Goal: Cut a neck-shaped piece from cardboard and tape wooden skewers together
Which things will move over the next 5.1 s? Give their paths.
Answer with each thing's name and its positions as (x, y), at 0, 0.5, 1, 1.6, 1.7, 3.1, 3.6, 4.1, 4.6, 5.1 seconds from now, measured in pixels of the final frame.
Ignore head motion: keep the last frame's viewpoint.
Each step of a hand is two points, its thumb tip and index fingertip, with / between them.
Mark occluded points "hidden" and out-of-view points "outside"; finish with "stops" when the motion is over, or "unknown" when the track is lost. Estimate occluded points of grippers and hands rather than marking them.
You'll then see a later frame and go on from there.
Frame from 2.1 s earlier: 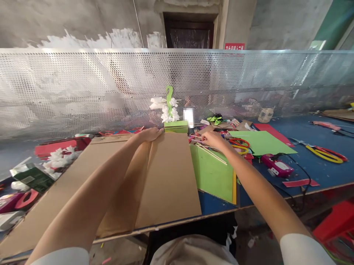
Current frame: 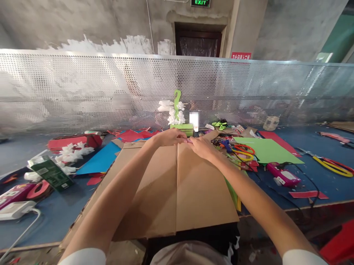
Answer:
pink pen: (188, 140) (185, 140) (194, 138) (200, 137) (198, 138) (190, 137) (193, 138) (194, 140) (188, 141) (190, 140)
left hand: (187, 142)/(184, 145) (185, 142)/(184, 146) (188, 140)/(188, 143) (181, 135)/(181, 137) (175, 134)/(175, 138) (175, 140)/(173, 143) stops
right hand: (188, 143)/(189, 143) (186, 144)/(182, 144) (192, 140)/(191, 139) (195, 135)/(199, 137) (192, 137)/(197, 139) (186, 139)/(188, 141) (190, 139)/(192, 141) (191, 142)/(193, 144) (184, 143)/(184, 145) (185, 142)/(186, 145)

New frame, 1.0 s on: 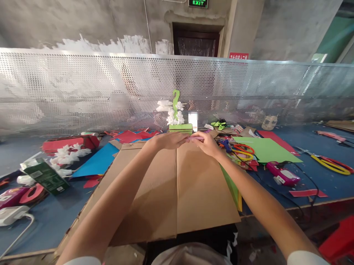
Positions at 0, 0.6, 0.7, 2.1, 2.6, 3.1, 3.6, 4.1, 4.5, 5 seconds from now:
left hand: (188, 140)/(187, 143) (181, 134)/(180, 137) (174, 134)/(174, 138) (175, 140)/(173, 142) stops
right hand: (192, 139)/(191, 138) (195, 134)/(199, 136) (192, 137)/(197, 139) (186, 139)/(188, 140) (189, 139)/(191, 141) (190, 142)/(193, 144) (183, 143)/(184, 144) (185, 142)/(185, 145) (187, 140)/(188, 143) (186, 144)/(188, 146)

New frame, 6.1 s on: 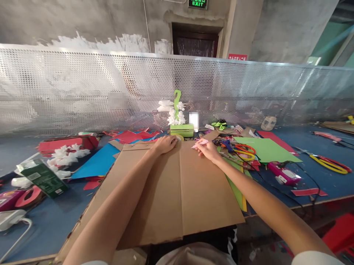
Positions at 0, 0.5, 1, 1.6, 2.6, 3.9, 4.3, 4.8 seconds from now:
large brown cardboard sheet: (159, 188) (159, 188) (159, 188) (160, 187) (154, 183) stops
pink pen: (199, 144) (198, 146) (193, 148) (197, 144) (192, 148) (185, 145) (194, 141) (184, 146)
left hand: (176, 140)/(175, 143) (176, 140)/(174, 143) (176, 140)/(174, 142) (176, 138)/(171, 142) (167, 137)/(165, 141) stops
right hand: (195, 144)/(196, 146) (194, 147)/(195, 150) (189, 150)/(187, 151) (193, 145)/(194, 146) (189, 147)/(189, 148) (181, 143)/(184, 149) (191, 141)/(193, 146) (182, 146)/(183, 150)

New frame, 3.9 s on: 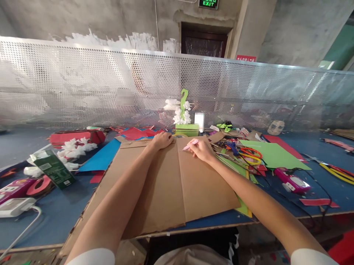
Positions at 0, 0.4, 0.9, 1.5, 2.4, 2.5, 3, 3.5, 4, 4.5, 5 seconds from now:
pink pen: (191, 145) (200, 142) (190, 146) (191, 148) (199, 151) (198, 152) (188, 153) (190, 152) (202, 149) (191, 153) (192, 157)
right hand: (187, 143)/(189, 149) (197, 141)/(198, 146) (188, 146)/(188, 150) (188, 148)/(189, 151) (196, 150)/(197, 153) (195, 150)/(196, 153) (186, 153)/(185, 156) (188, 152)/(187, 155) (200, 147)/(202, 152) (189, 152)/(188, 156) (190, 156)/(191, 160)

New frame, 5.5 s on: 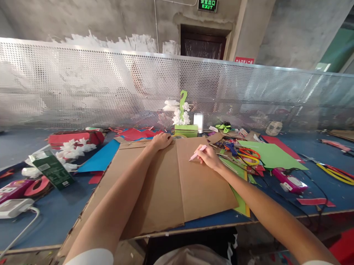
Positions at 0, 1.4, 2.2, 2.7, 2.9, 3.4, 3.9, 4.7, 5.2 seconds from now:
pink pen: (197, 153) (203, 162) (201, 160) (203, 163) (203, 163) (195, 163) (194, 167) (198, 162) (198, 163)
right hand: (195, 152)/(196, 155) (198, 164)/(202, 166) (197, 161)/(199, 163) (198, 164)/(201, 165) (198, 164)/(202, 167) (192, 163)/(193, 166) (192, 168)/(190, 170) (195, 162)/(195, 164) (195, 164)/(196, 167)

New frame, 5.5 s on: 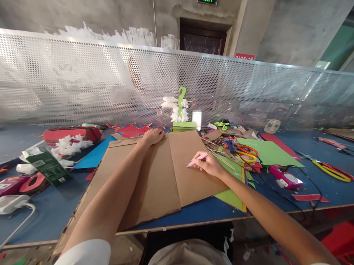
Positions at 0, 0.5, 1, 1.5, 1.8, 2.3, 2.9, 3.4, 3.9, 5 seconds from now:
pink pen: (197, 160) (193, 163) (190, 166) (187, 171) (187, 170) (188, 169) (188, 181) (190, 183) (198, 161) (202, 159)
right hand: (193, 162)/(194, 165) (190, 164)/(189, 167) (187, 168)/(186, 171) (183, 174)/(183, 175) (183, 173)/(183, 175) (186, 172)/(184, 174) (187, 183)/(185, 186) (188, 186)/(185, 188) (193, 162)/(196, 166) (197, 161)/(200, 165)

